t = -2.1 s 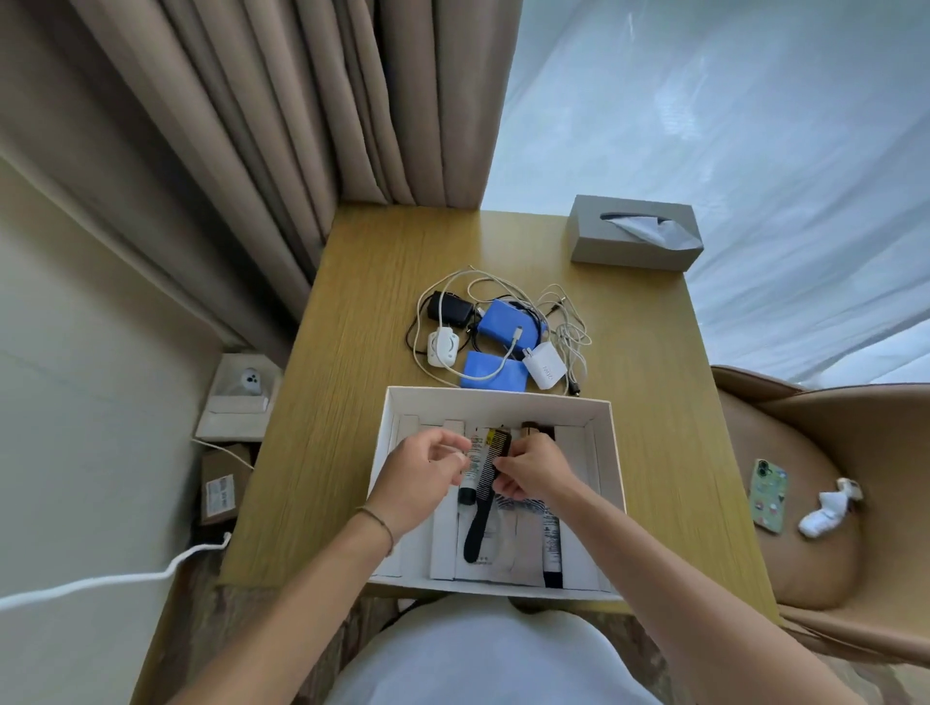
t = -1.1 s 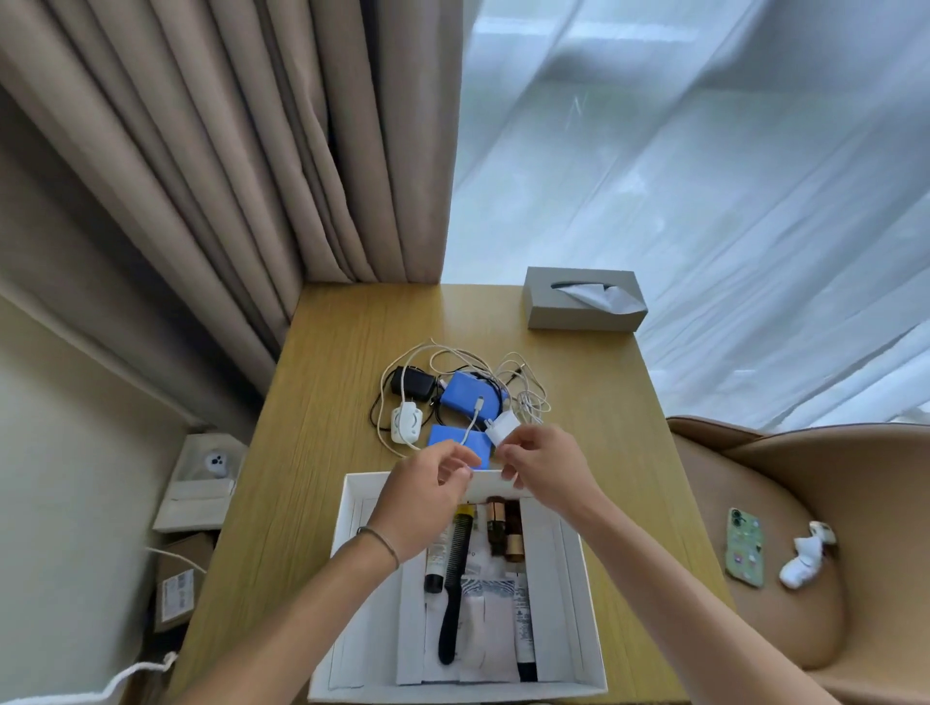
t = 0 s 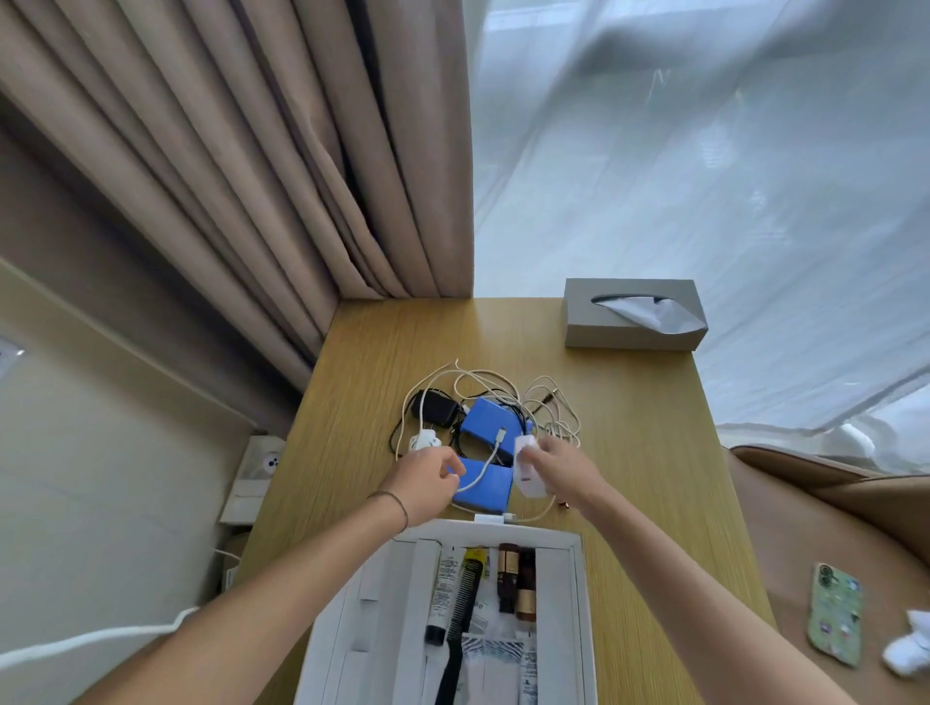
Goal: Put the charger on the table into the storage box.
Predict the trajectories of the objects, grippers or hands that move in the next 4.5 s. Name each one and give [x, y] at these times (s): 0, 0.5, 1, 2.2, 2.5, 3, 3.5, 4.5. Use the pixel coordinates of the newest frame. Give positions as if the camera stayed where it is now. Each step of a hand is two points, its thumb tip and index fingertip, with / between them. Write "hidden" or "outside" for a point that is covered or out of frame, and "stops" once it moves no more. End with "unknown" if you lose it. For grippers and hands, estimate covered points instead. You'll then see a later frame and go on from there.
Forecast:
large white charger: [529, 465] [575, 473] [540, 515] [395, 576] [386, 582] [385, 566] [392, 558] [392, 558]
small white charger: [490, 519] [490, 519] hidden [294, 554] [295, 568] [293, 584] [341, 598] [377, 618]
left hand: [451, 473]/[462, 474] [516, 510]/[480, 491] [495, 497]/[482, 494] [280, 547]/[309, 548] [278, 561]/[306, 562] [278, 573]/[305, 573] [328, 581]/[338, 597] [335, 601]/[327, 580]
right hand: [520, 453]/[525, 461] [581, 454]/[562, 468] [548, 503]/[512, 489] [373, 614]/[378, 549] [385, 602]/[379, 559] [388, 581]/[378, 549] [317, 628]/[328, 603] [371, 614]/[386, 627]

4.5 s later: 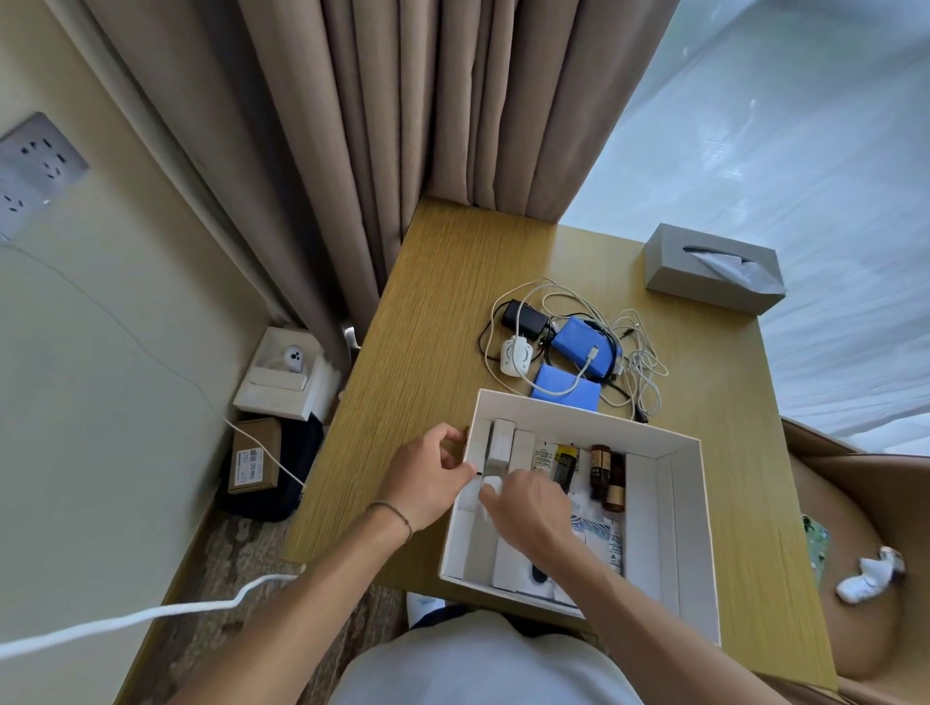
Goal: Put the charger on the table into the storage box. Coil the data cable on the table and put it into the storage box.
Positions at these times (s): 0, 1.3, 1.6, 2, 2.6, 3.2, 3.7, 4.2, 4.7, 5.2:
white data cable: [546, 390] [546, 390] [546, 390] [519, 409] [577, 306] [510, 250] [471, 302] [503, 271] [474, 300] [517, 342]
left hand: [478, 460]/[469, 442] [494, 367]/[500, 364] [539, 360]/[546, 361] [526, 384]/[521, 382] [648, 254]/[652, 281] [542, 104]/[550, 162] [450, 162]/[437, 141] [531, 188]/[538, 224] [514, 217]/[505, 240] [564, 270]/[576, 303]
right hand: [490, 482]/[496, 496] [541, 405]/[537, 414] [595, 379]/[586, 383] [622, 382]/[613, 387] [652, 318]/[656, 280] [543, 332]/[531, 295] [589, 298]/[591, 317] [537, 284]/[539, 316] [586, 343]/[603, 358] [558, 301]/[553, 317]

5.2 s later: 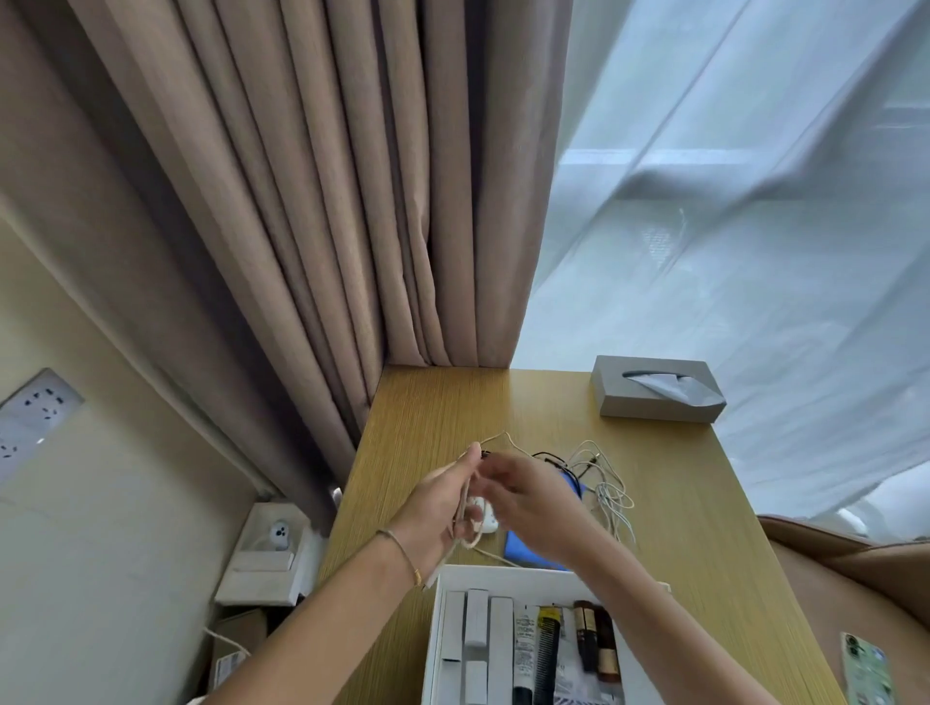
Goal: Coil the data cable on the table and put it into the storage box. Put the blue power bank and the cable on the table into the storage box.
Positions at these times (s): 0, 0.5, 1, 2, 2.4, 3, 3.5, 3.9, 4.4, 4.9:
white data cable: [465, 512] [454, 475] [501, 567] [564, 690] outside outside outside stops
blue power bank with black cable: [529, 552] [529, 552] [529, 552] [529, 552] [529, 552] [529, 552] [529, 552] [552, 545] [556, 539] [544, 497]
left hand: [482, 449]/[499, 477] [428, 447]/[441, 456] [498, 524]/[508, 545] [547, 596]/[527, 650] [548, 682]/[564, 691] [533, 645]/[543, 651] [539, 525]/[551, 530] [530, 547]/[542, 521] [544, 558]/[551, 520] [557, 504]/[558, 473]
right hand: [480, 480]/[478, 495] [511, 552]/[511, 561] [538, 546]/[541, 533] [573, 632]/[559, 625] [601, 646]/[586, 639] [599, 650]/[583, 629] [609, 533]/[589, 525] [605, 528]/[588, 522] [607, 531]/[590, 528] [613, 506]/[597, 498]

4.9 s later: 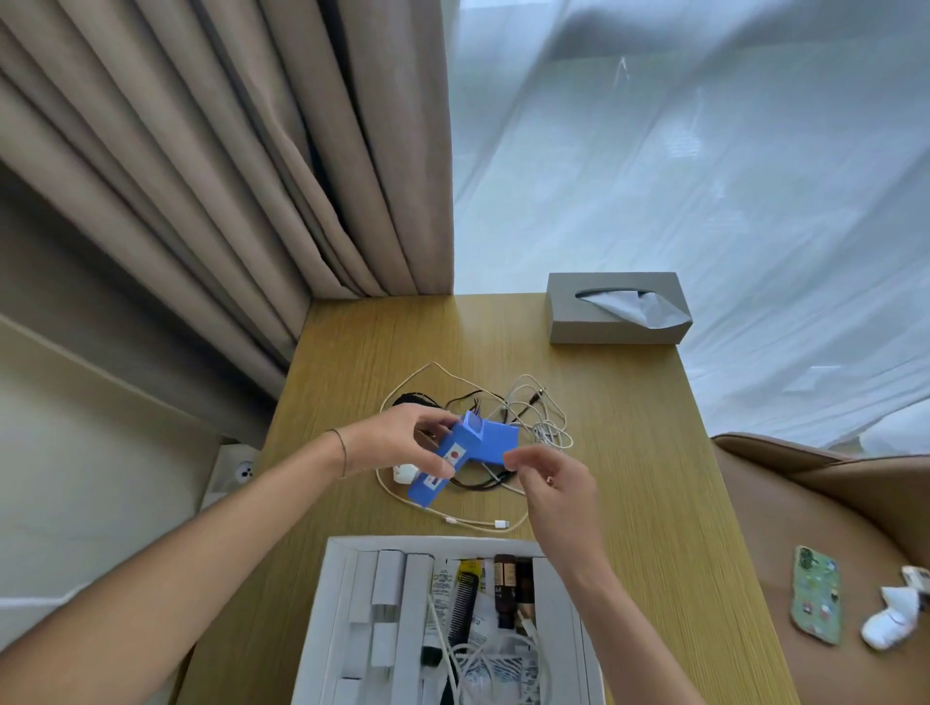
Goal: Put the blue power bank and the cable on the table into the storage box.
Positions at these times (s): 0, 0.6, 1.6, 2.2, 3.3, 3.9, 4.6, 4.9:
blue power bank with black cable: [446, 458] [395, 446] [386, 594] [427, 622] [462, 612] stops
left hand: [455, 468]/[470, 426] [377, 413]/[421, 418] [381, 570]/[398, 534] [431, 644]/[430, 599] [462, 619]/[439, 568] [451, 619]/[428, 597] [462, 654]/[467, 602] [441, 585]/[460, 566]
right hand: [523, 465]/[503, 458] [407, 428]/[412, 422] [397, 637]/[397, 589] [499, 644]/[492, 658] [503, 648]/[486, 613] [489, 627]/[467, 611] [507, 573]/[506, 573] [506, 552]/[489, 556]

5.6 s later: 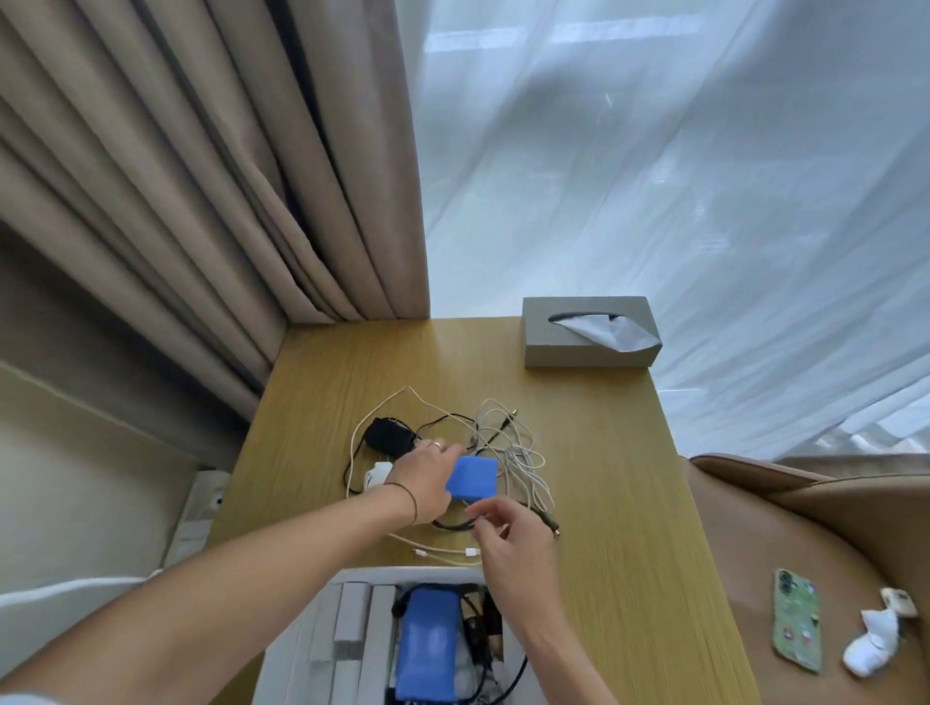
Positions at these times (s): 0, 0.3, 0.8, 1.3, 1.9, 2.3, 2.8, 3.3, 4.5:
blue power bank with black cable: [471, 477] [473, 478] [466, 469] [392, 460] [327, 604] outside outside outside outside
left hand: [444, 489]/[461, 452] [447, 500]/[459, 458] [464, 510]/[445, 471] [414, 504]/[383, 463] [321, 598]/[306, 564] [270, 599]/[300, 569] [298, 661]/[329, 625] [356, 646]/[357, 663] [372, 632]/[385, 624]
right hand: [481, 521]/[465, 518] [478, 530]/[461, 525] [484, 530]/[463, 526] [425, 539]/[413, 561] [364, 535]/[322, 595] outside/[310, 690] outside outside outside/[462, 694]

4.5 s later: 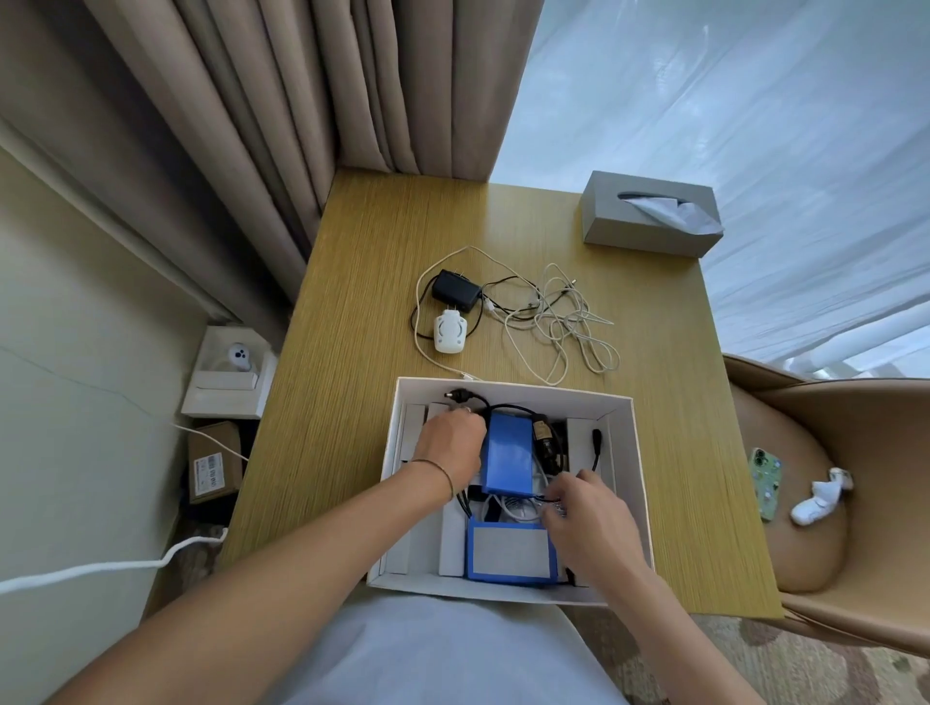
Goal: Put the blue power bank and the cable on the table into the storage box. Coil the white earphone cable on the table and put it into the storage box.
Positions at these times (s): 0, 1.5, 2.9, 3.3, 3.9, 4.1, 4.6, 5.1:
blue power bank with black cable: [511, 552] [547, 501] hidden hidden hidden hidden hidden hidden
white earphone cable: [558, 323] [562, 322] [539, 302] [563, 331] [477, 326] [520, 342] [516, 294] [481, 330]
left hand: [461, 442]/[469, 438] [589, 333]/[564, 344] [510, 94]/[478, 107] [530, 168]/[521, 258] [389, 75]/[417, 159] [535, 300]/[499, 308] [516, 206]/[540, 258] [463, 194]/[482, 252]
right hand: [543, 497]/[545, 487] [617, 346]/[601, 333] [574, 213]/[575, 251] [528, 179]/[546, 230] [496, 343]/[515, 380] [526, 322]/[524, 351] [526, 320]/[527, 324] [528, 352]/[509, 359]

